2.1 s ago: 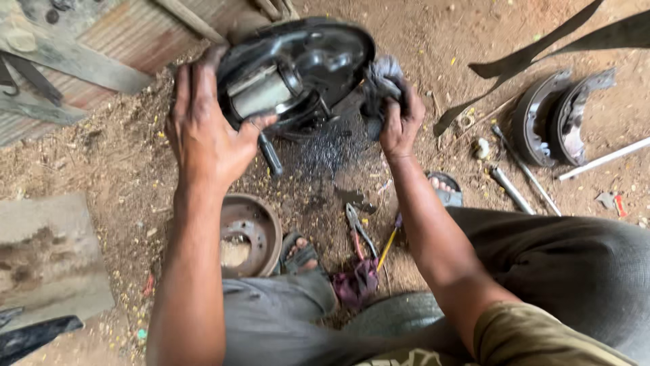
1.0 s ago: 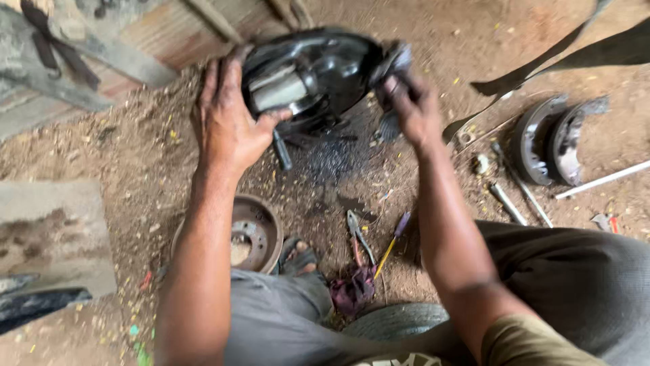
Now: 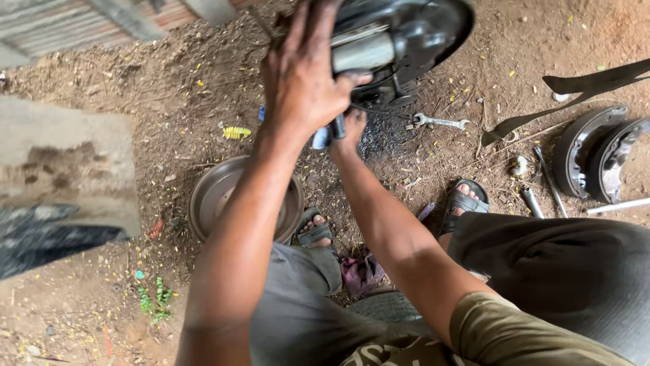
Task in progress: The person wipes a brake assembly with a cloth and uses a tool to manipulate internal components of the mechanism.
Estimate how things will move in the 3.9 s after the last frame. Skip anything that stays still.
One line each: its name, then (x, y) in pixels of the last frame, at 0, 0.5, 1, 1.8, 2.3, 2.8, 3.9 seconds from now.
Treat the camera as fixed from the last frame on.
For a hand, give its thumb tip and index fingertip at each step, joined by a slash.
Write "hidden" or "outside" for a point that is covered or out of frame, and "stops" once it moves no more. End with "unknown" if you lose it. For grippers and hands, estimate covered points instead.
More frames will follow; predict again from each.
blue-grey striped cloth: (322, 136) (277, 116) (381, 183) (299, 164) (394, 201) (429, 199) (446, 170)
left hand: (360, 78)/outside (370, 75)/outside (285, 47)/(270, 29) (233, 137)/(230, 132) (326, 179)/(307, 151) (384, 201)/(386, 161) (483, 49)/(507, 37)
right hand: (361, 103)/(349, 98) (288, 117)/(277, 122) (397, 188)/(389, 167) (398, 153)/(396, 143) (395, 139)/(384, 129) (422, 179)/(406, 153) (453, 132)/(441, 114)

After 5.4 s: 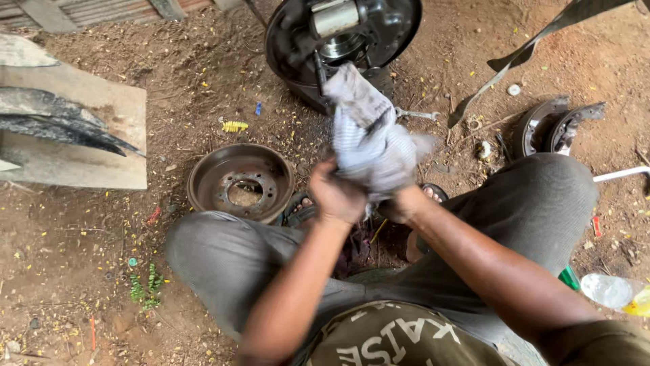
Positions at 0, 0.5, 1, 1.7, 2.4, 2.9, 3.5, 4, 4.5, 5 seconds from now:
blue-grey striped cloth: (374, 137) (382, 151) (323, 99) (349, 89) (335, 88) (334, 97) (342, 79) (337, 95) (369, 54) (376, 47)
left hand: (341, 152)/(354, 138) (403, 206)/(381, 151) (294, 132)/(291, 117) (318, 94)/(306, 94) (310, 90)/(296, 81) (313, 95)/(296, 83) (318, 91)/(299, 81) (318, 95)/(300, 85) (319, 91)/(297, 82) (319, 97)/(299, 88)
right hand: (376, 174)/(365, 168) (385, 167)/(385, 168) (326, 113)/(321, 105) (334, 116)/(339, 119) (320, 90)/(312, 98) (290, 110)/(309, 103) (324, 96)/(331, 92) (332, 106)/(331, 89) (367, 62)/(372, 54) (388, 38)/(386, 37)

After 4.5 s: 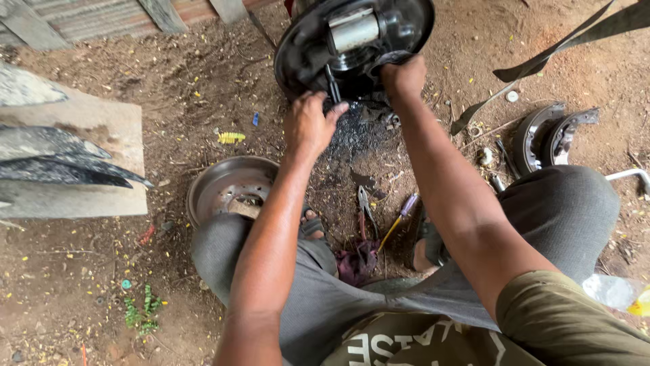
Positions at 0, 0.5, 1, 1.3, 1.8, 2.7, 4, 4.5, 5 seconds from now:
blue-grey striped cloth: (391, 63) (400, 55) (381, 55) (384, 50) (394, 44) (359, 74) (314, 77) (318, 105) (320, 103)
left hand: (345, 107)/(321, 97) (345, 112)/(323, 103) (345, 116)/(324, 108) (345, 118)/(323, 109) (343, 112)/(318, 103) (295, 78)/(274, 21) (287, 55)/(283, 38) (286, 52)/(285, 38) (292, 54)/(291, 48)
right hand: (390, 71)/(395, 63) (413, 46)/(410, 45) (348, 73)/(396, 46) (360, 46)/(414, 36) (393, 38)/(400, 21) (318, 100)/(326, 86) (273, 95)/(287, 87) (296, 124)/(301, 108) (269, 107)/(278, 111)

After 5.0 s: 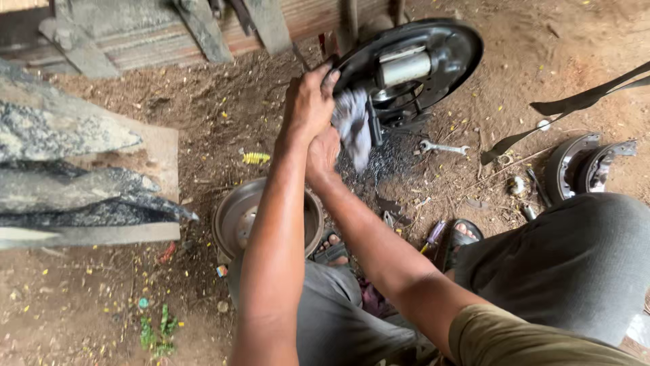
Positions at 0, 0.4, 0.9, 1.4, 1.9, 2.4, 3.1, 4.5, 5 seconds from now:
blue-grey striped cloth: (352, 122) (352, 121) (351, 145) (346, 131) (330, 103) (344, 169) (380, 133) (418, 57) (465, 92)
left hand: (334, 73)/(331, 66) (334, 63)/(333, 52) (328, 66)/(328, 66) (329, 68)/(328, 70) (326, 68)/(323, 67) (324, 66)/(323, 65) (327, 72)/(326, 76) (320, 68)/(318, 71) (313, 70)/(314, 74)
right hand: (302, 122)/(308, 127) (306, 135)/(314, 131) (368, 129)/(374, 119) (378, 119)/(372, 114) (324, 104)/(321, 105) (355, 150)/(360, 148) (331, 140)/(341, 135) (392, 85)/(389, 72) (494, 58)/(504, 40)

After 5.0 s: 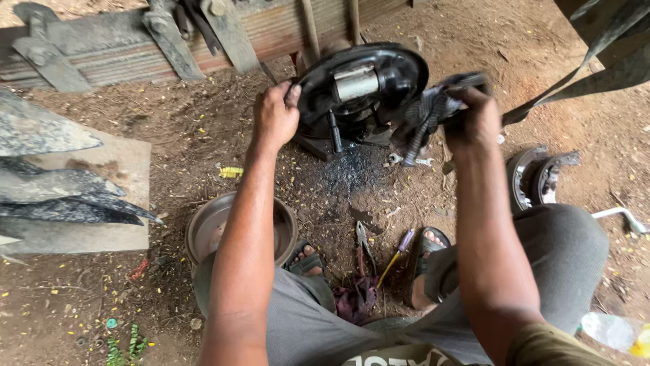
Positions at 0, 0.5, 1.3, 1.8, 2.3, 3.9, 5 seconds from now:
blue-grey striped cloth: (435, 114) (464, 139) (425, 76) (415, 56) (395, 51) (369, 137) (309, 231)
left hand: (297, 85)/(298, 88) (300, 84)/(300, 89) (300, 80)/(299, 85) (302, 85)/(302, 89) (298, 85)/(299, 81) (360, 122)/(360, 93) (337, 207)/(335, 199)
right hand: (459, 85)/(468, 70) (452, 129)/(425, 118) (389, 99)/(403, 63) (336, 80)/(339, 64) (375, 58)/(388, 47) unknown

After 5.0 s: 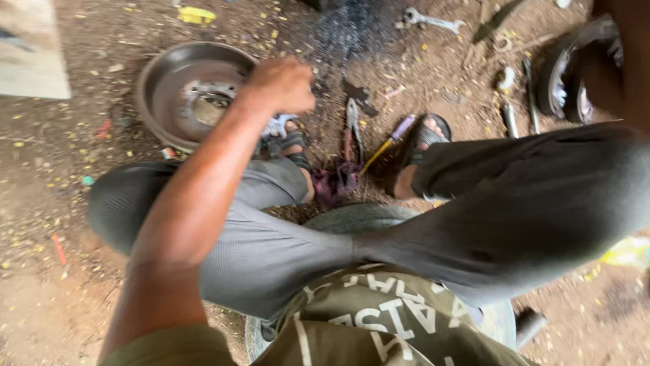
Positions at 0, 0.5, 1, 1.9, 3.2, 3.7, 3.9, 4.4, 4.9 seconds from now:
blue-grey striped cloth: (274, 126) hidden hidden (312, 157) (366, 199) (362, 209) (358, 212) (360, 210) (356, 170)
dark greasy rag piece: hidden (467, 71) (493, 160) (510, 219) hidden hidden hidden hidden (560, 218)
left hand: (304, 96)/(304, 87) (387, 55)/(374, 48) unknown
right hand: (450, 172)/(444, 146) (505, 90)/(503, 81) (574, 183)/(581, 181) (522, 235)/(535, 226) (476, 192)/(486, 185) (469, 167)/(476, 159) (462, 146)/(468, 138) (481, 148)/(485, 138) (559, 200)/(561, 190)

